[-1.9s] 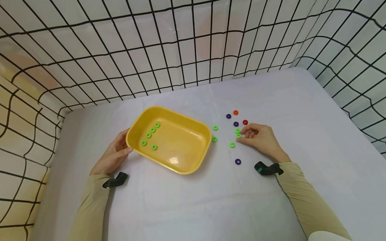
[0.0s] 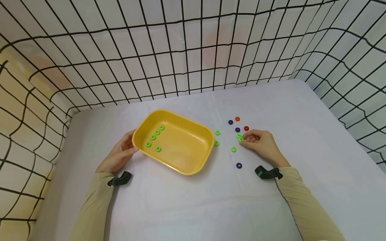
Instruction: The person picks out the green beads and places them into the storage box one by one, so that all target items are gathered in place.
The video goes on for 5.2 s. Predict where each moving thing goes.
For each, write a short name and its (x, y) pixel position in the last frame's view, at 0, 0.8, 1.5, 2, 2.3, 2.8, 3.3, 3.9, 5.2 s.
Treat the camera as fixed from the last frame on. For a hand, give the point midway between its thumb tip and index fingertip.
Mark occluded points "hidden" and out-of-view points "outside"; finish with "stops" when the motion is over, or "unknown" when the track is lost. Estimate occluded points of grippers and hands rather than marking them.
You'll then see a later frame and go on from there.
green ring bead: (241, 139) (216, 117) (162, 131) (161, 140) stops
right hand: (244, 141) (219, 120) (165, 132) (164, 141) (164, 142) (164, 142) (164, 140) (189, 121) (240, 137)

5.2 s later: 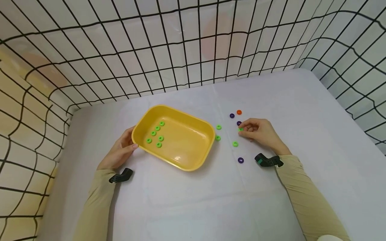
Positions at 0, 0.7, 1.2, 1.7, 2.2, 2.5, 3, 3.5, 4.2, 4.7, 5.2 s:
green ring bead: (241, 130) (241, 129) (241, 128) (241, 128) (238, 119) (202, 103) (166, 132) stops
right hand: (242, 131) (242, 130) (242, 130) (242, 130) (238, 121) (204, 107) (170, 133) (169, 135) (169, 132) (171, 124) (210, 124)

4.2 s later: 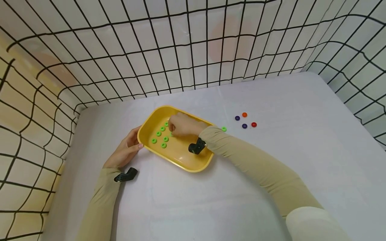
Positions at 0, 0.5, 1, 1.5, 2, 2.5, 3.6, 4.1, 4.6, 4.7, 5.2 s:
green ring bead: (240, 146) (240, 146) (240, 146) (240, 146) (241, 145) (241, 145) (232, 123) (198, 113) (177, 119) (176, 121) (176, 126)
right hand: (174, 133) (176, 125) (216, 125) (239, 138) (241, 144) (242, 146) (233, 126) (200, 115) (179, 120) (177, 123) (178, 128)

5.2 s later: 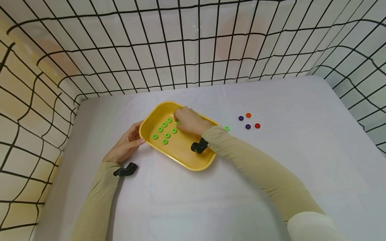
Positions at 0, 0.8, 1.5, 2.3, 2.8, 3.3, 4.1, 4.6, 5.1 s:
green ring bead: (227, 128) (227, 128) (227, 128) (227, 128) (227, 128) (227, 128) (227, 129) (228, 128) (229, 115)
right hand: (181, 125) (183, 126) (184, 119) (230, 125) (232, 129) (231, 131) (231, 130) (232, 129) (233, 116)

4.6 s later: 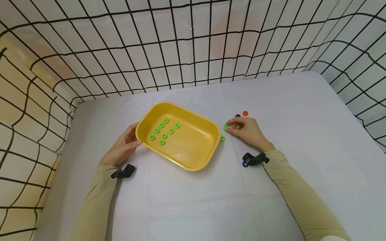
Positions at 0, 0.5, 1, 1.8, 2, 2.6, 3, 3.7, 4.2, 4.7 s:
green ring bead: (226, 127) (226, 113) (195, 106) (169, 145) stops
right hand: (229, 128) (229, 115) (198, 109) (172, 145) (172, 147) (172, 148) (172, 135) (228, 125) (226, 135) (225, 137)

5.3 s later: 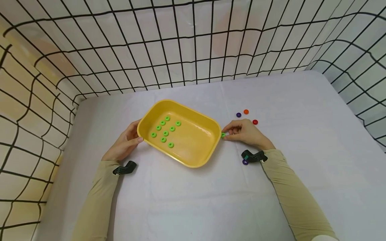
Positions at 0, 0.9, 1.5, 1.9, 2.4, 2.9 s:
green ring bead: (223, 135) (227, 129) (221, 114) (184, 116) (173, 129) (173, 136)
right hand: (226, 136) (230, 131) (224, 116) (188, 118) (175, 131) (176, 137)

